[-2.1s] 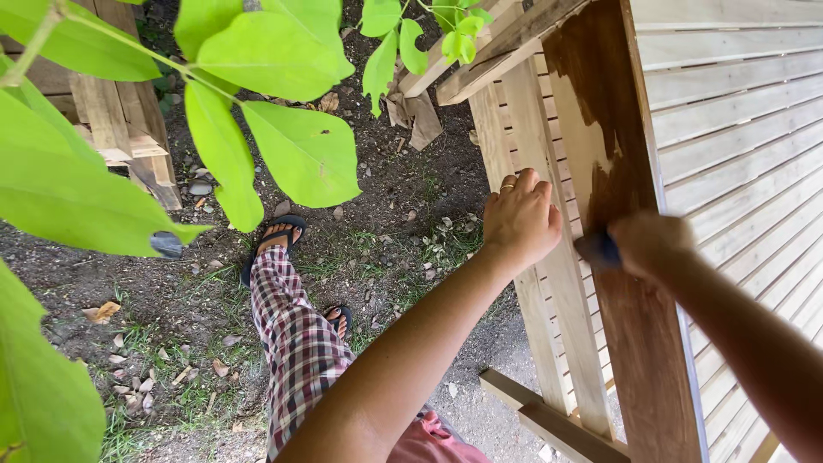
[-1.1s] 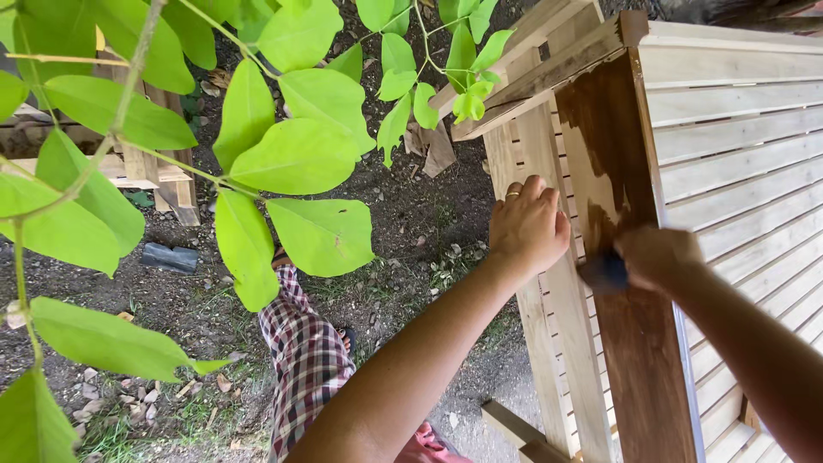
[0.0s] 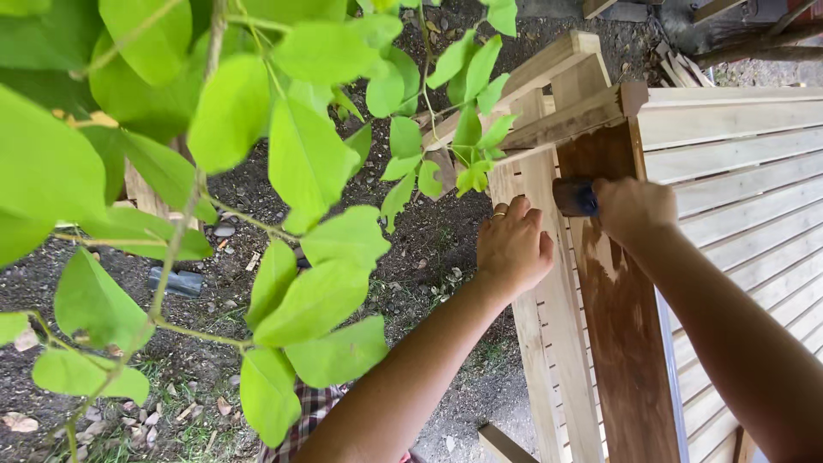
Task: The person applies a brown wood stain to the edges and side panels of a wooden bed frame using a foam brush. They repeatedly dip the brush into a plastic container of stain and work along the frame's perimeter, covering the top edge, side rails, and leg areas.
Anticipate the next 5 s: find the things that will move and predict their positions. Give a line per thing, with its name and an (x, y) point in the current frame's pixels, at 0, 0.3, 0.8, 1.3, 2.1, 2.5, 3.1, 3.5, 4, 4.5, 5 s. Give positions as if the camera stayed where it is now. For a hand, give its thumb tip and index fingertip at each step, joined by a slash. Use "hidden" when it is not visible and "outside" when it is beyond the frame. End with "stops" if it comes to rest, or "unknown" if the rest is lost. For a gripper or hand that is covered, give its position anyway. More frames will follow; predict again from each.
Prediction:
dark-headed stain brush: (583, 198) (580, 204) (589, 198) (549, 210) (561, 291) (553, 259) (558, 254) (573, 285) (584, 319) (607, 344) (581, 256)
left hand: (540, 238)/(531, 221) (535, 223)/(525, 210) (546, 217)/(535, 209) (521, 207)/(515, 194) (532, 215)/(530, 205) (534, 218)/(533, 207) (539, 219)/(539, 206) (541, 219)/(540, 207) (539, 220)/(538, 208) (550, 214)/(549, 203) (554, 216)/(553, 205)
right hand: (611, 208)/(610, 206) (605, 214)/(606, 210) (611, 213)/(623, 213) (548, 228)/(545, 248) (558, 307)/(550, 318) (553, 283)/(546, 294) (557, 278)/(549, 290) (573, 314)/(580, 324) (579, 344)/(580, 352) (608, 371)/(610, 377) (577, 289)/(580, 299)

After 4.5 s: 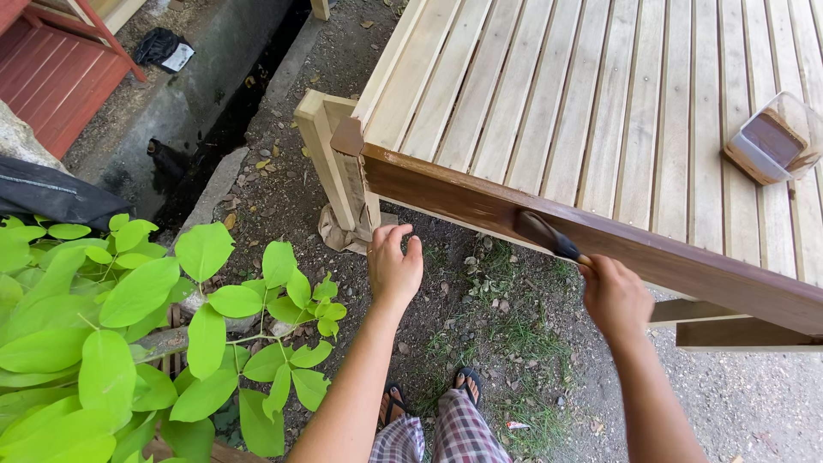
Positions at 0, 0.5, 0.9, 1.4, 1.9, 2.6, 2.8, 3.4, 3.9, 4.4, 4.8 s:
dark-headed stain brush: (559, 243) (475, 214) (595, 256) (569, 241) (470, 227) (535, 254) (457, 231) (500, 247) (580, 269) (436, 222) (502, 238)
left hand: (415, 237)/(409, 227) (417, 237)/(411, 227) (433, 239)/(426, 228) (444, 243)/(437, 231) (426, 244)/(419, 234) (425, 241)/(419, 231) (415, 242)/(409, 232) (420, 244)/(415, 236) (422, 242)/(417, 234) (393, 245)/(387, 236) (385, 243)/(380, 235)
right hand: (580, 260)/(589, 259) (500, 236)/(511, 236) (615, 278)/(624, 276) (594, 257)/(603, 255) (490, 245)/(507, 248) (555, 270)/(567, 273) (475, 242)/(489, 244) (520, 265)/(529, 266) (600, 288)/(610, 286) (454, 238)/(466, 242) (519, 258)/(531, 257)

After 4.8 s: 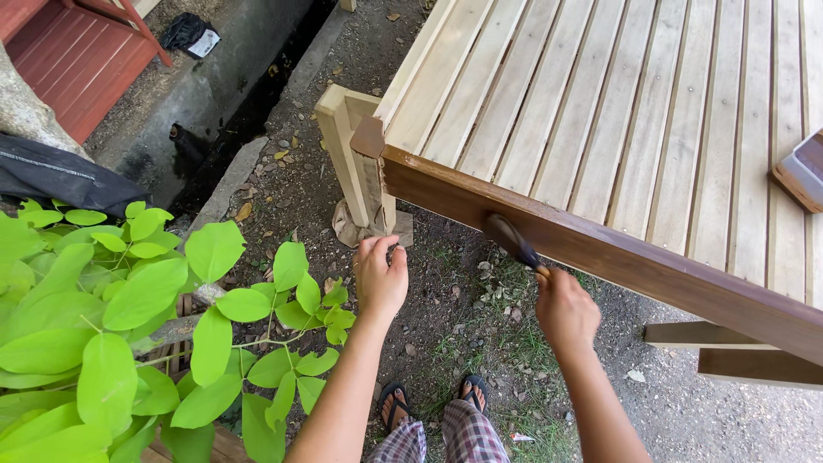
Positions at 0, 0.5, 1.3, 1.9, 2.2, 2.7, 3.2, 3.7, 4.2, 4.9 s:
dark-headed stain brush: (522, 251) (428, 217) (411, 206) (441, 194) (417, 194) (413, 211) (421, 220) (408, 215) (403, 214) (399, 217)
left hand: (400, 248)/(395, 239) (381, 244)/(377, 236) (381, 241)/(376, 232) (373, 236)/(368, 227) (369, 237)/(364, 228) (376, 245)/(371, 236) (377, 245)/(372, 236) (371, 252)/(365, 242) (377, 256)/(370, 246) (370, 248)/(364, 238)
right hand: (539, 273)/(551, 273) (446, 239)/(459, 244) (427, 226)/(442, 234) (455, 219)/(468, 231) (432, 216)/(446, 222) (421, 232)/(434, 233) (435, 242)/(446, 243) (425, 241)/(434, 241) (421, 243)/(424, 240) (412, 242)/(419, 236)

